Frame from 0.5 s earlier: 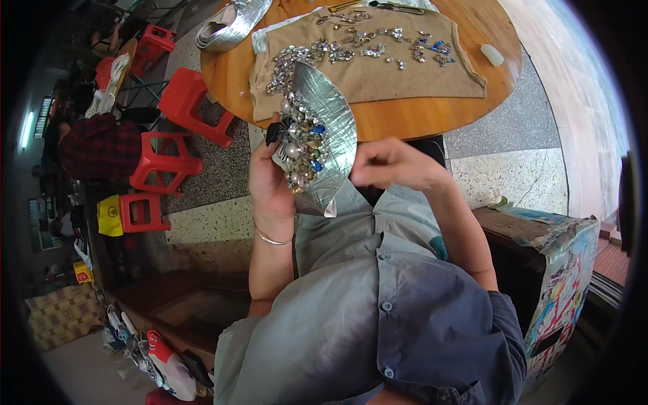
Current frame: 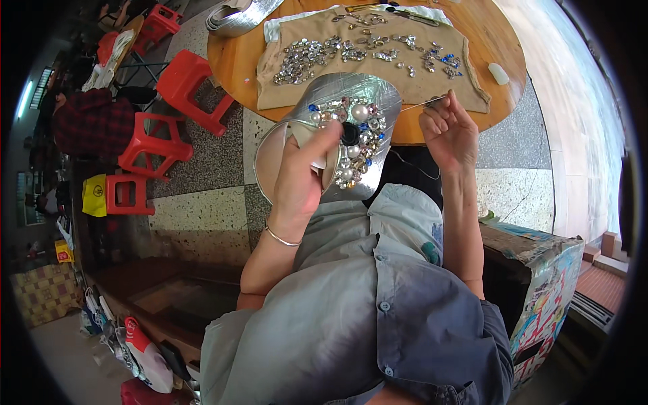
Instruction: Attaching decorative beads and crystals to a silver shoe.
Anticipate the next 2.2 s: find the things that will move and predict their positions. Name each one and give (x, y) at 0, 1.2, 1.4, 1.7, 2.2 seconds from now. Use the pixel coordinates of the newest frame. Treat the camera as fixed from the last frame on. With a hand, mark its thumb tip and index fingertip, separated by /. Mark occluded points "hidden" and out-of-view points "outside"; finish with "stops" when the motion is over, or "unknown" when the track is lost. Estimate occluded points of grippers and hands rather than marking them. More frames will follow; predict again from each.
silver shoe decorated with beads: (349, 137) (354, 140) (368, 141) (381, 152) (387, 157)
sewing needle with thread: (435, 99) (455, 126) hidden hidden hidden
left hand: (341, 125)/(344, 107) (343, 130)/(356, 115) (346, 127)/(362, 117) (353, 129)/(367, 123) (357, 133)/(374, 130)
right hand: (455, 94)/(450, 100) (466, 114)/(459, 112) (444, 124)/(436, 118) (390, 155)/(388, 140) (387, 162)/(386, 150)

